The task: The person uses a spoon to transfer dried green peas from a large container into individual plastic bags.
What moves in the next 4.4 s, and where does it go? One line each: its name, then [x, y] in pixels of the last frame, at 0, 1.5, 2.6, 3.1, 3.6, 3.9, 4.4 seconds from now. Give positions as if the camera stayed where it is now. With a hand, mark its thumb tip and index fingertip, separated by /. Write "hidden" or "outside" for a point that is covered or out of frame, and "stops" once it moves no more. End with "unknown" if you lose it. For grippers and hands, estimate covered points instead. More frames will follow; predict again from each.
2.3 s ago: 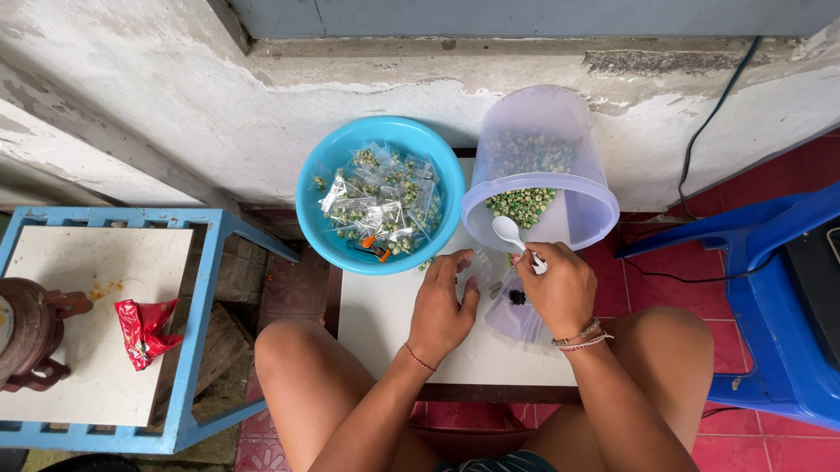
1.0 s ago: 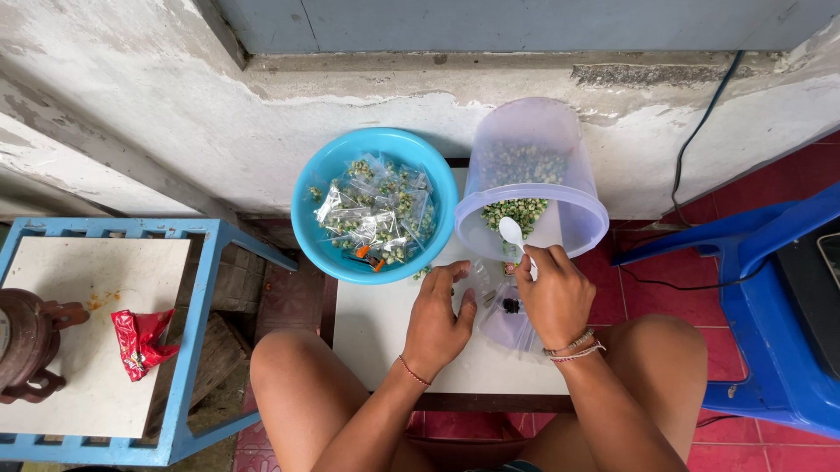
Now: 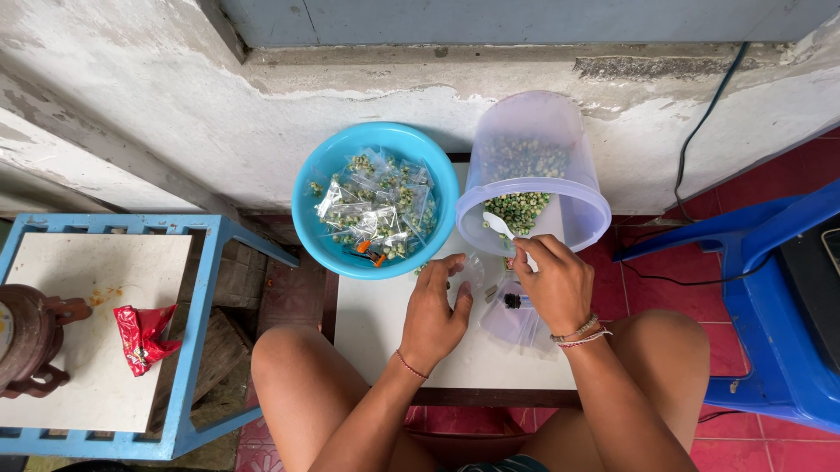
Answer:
white plastic spoon: [508, 233] [521, 255] [508, 271] [539, 256] [526, 257] [536, 253] [524, 262]
right hand: [523, 249]/[518, 249] [536, 270]/[535, 262] [534, 289]/[524, 284] [557, 269]/[556, 262] [536, 269]/[537, 262] [547, 267]/[547, 259] [535, 275]/[535, 270]

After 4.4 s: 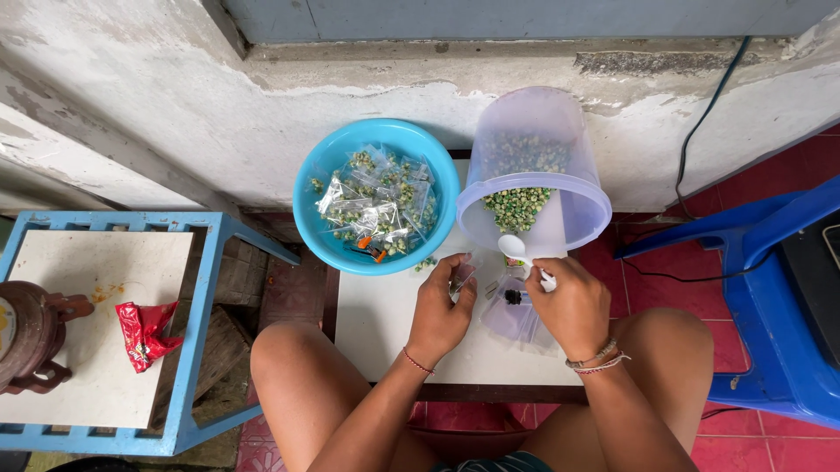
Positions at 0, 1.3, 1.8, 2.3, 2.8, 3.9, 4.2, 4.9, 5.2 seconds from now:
white plastic spoon: [525, 258] [535, 252] [513, 268] [505, 266] [506, 261] [541, 253] [542, 258] [541, 249] [535, 254]
small clear plastic bag: [461, 275] [466, 274] [474, 274] [469, 272] [468, 269] [445, 279] [447, 281] [446, 300] [448, 306]
left hand: [469, 281]/[468, 258] [470, 282]/[465, 255] [469, 277]/[465, 253] [468, 273]/[461, 249] [467, 271]/[460, 249] [463, 272]/[465, 257] [464, 280]/[464, 260] [464, 302]/[467, 281] [465, 309]/[469, 289]
right hand: [537, 272]/[537, 266] [557, 268]/[553, 260] [534, 284]/[530, 276] [526, 287]/[518, 283] [529, 285]/[520, 280] [553, 269]/[551, 259] [555, 276]/[552, 265] [553, 267]/[553, 256] [547, 272]/[545, 262]

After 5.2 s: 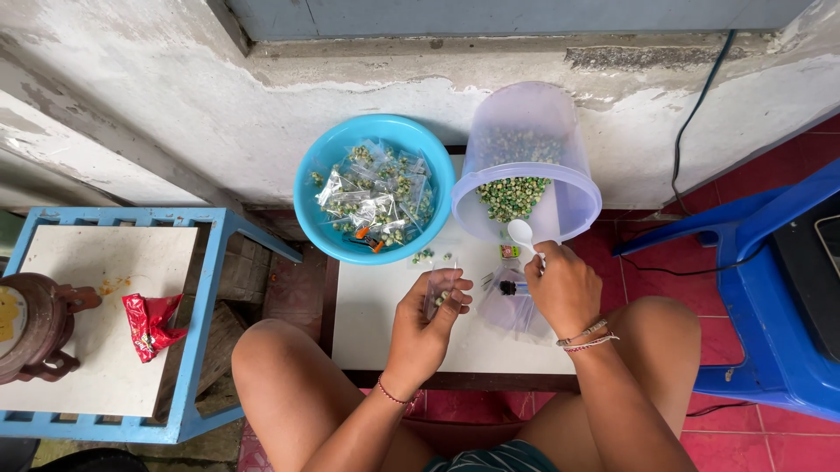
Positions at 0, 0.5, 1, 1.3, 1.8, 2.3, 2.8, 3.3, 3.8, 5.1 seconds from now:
white plastic spoon: [529, 245] [530, 240] [535, 240] [541, 240] [527, 257] [509, 263] [547, 235] [538, 238] stops
small clear plastic bag: [441, 292] [462, 292] [464, 287] [466, 280] [472, 264] [471, 268] [457, 258] [447, 264] [449, 262] [450, 275]
left hand: [458, 295]/[462, 276] [476, 294]/[479, 275] [476, 290]/[481, 272] [479, 285]/[480, 263] [466, 276]/[465, 242] [467, 274]/[464, 243] [466, 265]/[474, 249] [455, 267]/[470, 254] [452, 263]/[466, 247] [470, 279]/[466, 263]
right hand: [540, 263]/[539, 254] [540, 254]/[539, 246] [549, 256]/[546, 247] [556, 254]/[554, 245] [551, 273]/[541, 259] [533, 278]/[521, 268] [560, 246]/[559, 237] [551, 248]/[550, 238] [549, 251]/[546, 245] [553, 248]/[550, 239]

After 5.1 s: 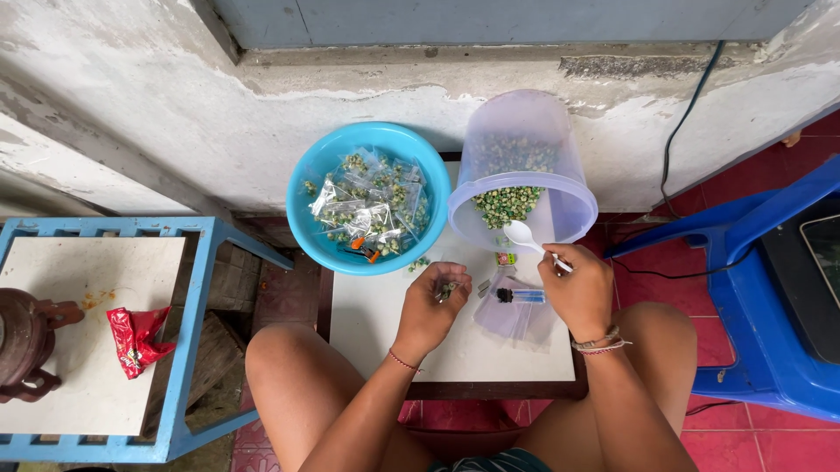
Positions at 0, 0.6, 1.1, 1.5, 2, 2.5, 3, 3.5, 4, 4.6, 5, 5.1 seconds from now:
white plastic spoon: [535, 245] [509, 270] [529, 253] [529, 248] [522, 255] stops
small clear plastic bag: [448, 285] [459, 278] [468, 283] [459, 275] [441, 301] [399, 299] [386, 289] [375, 288] [407, 274] stops
left hand: [467, 288]/[463, 271] [471, 284]/[469, 273] [470, 291]/[475, 264] [464, 274]/[468, 274] [458, 304]/[457, 299] [406, 300]/[408, 286] [383, 292]/[372, 277] [377, 295]/[364, 284] [416, 286]/[419, 297] [489, 323]/[489, 316] [495, 335]/[497, 325] [496, 333]/[498, 326]
right hand: [549, 255]/[546, 246] [530, 284]/[521, 274] [551, 266]/[540, 258] [543, 258]/[538, 248] [535, 264]/[535, 259] stops

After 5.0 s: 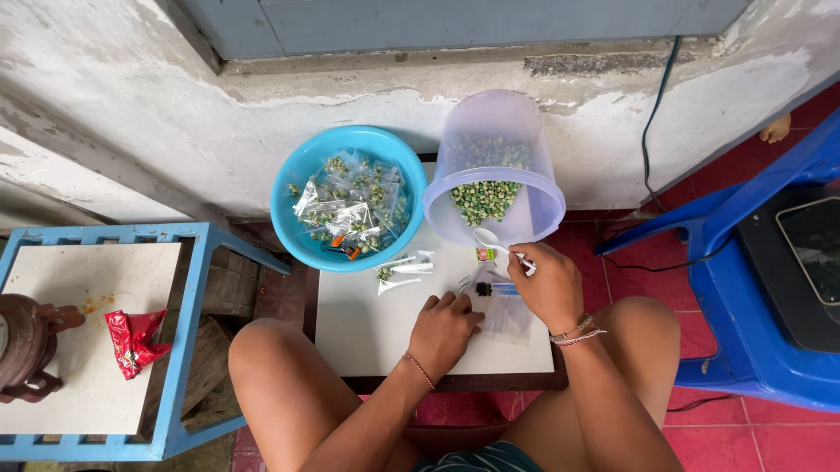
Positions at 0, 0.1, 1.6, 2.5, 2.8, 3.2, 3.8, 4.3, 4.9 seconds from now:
white plastic spoon: [503, 249] [502, 249] [501, 248] [497, 246] [496, 245] [498, 246] [497, 247] [496, 253] [484, 272]
small clear plastic bag: hidden hidden [445, 305] [445, 289] [442, 286] [441, 284] [443, 293] [429, 270] [427, 267]
left hand: [476, 329]/[478, 320] [478, 328]/[479, 321] [436, 266]/[447, 288] [453, 283]/[451, 277] [450, 287]/[436, 281] [453, 289]/[424, 276] [446, 286]/[438, 273] [435, 271]/[420, 264] [427, 265]/[425, 265]
right hand: [515, 257]/[511, 251] [513, 255]/[510, 250] [509, 255]/[510, 249] [507, 255]/[506, 248] [507, 258]/[507, 250] [511, 260]/[509, 251] [512, 261]/[510, 252] [515, 265]/[511, 256] [507, 282]/[498, 275]

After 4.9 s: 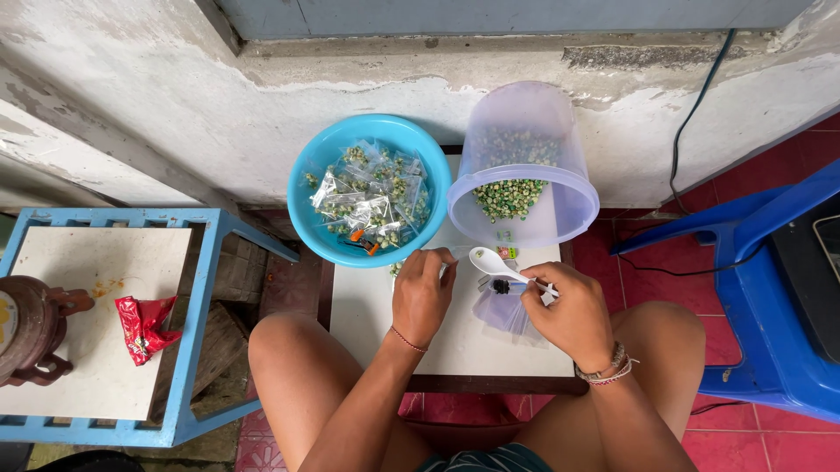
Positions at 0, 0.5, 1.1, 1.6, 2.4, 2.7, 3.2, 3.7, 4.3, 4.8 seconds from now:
small clear plastic bag: [449, 265] [448, 258] [449, 258] [444, 255] [453, 265] [450, 257] [458, 271] [453, 269] [469, 265] [471, 269]
left hand: [448, 262]/[447, 263] [468, 271]/[474, 272] [465, 266]/[474, 267] [458, 262]/[463, 259] [462, 270]/[471, 269] [456, 271]/[462, 273] [463, 277]/[462, 278] [468, 273]/[468, 275] [480, 287]/[470, 242] [475, 286]/[469, 241]

